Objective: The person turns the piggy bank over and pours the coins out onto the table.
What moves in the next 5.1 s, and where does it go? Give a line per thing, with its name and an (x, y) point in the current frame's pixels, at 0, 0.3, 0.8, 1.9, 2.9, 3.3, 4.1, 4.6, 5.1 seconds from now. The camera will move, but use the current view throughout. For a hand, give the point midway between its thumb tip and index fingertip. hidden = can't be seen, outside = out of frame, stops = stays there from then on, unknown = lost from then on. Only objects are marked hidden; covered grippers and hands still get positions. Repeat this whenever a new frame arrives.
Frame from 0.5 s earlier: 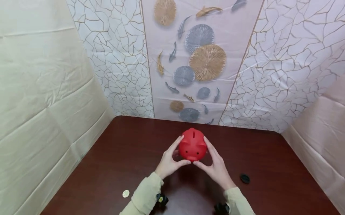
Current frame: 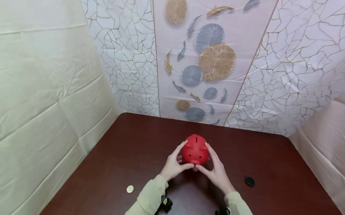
red piggy bank: (195, 150) (197, 149) (203, 145) (205, 154) (210, 163) (208, 153) (201, 144) (196, 149) (200, 139)
right hand: (204, 151) (205, 151) (212, 154) (216, 157) (221, 157) (218, 153) (212, 150) (206, 151) (208, 147)

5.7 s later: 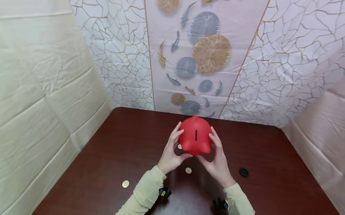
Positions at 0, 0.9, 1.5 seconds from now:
red piggy bank: (195, 136) (215, 145) (225, 153)
left hand: (192, 142) (212, 145) (226, 155)
right hand: (206, 145) (224, 149) (232, 156)

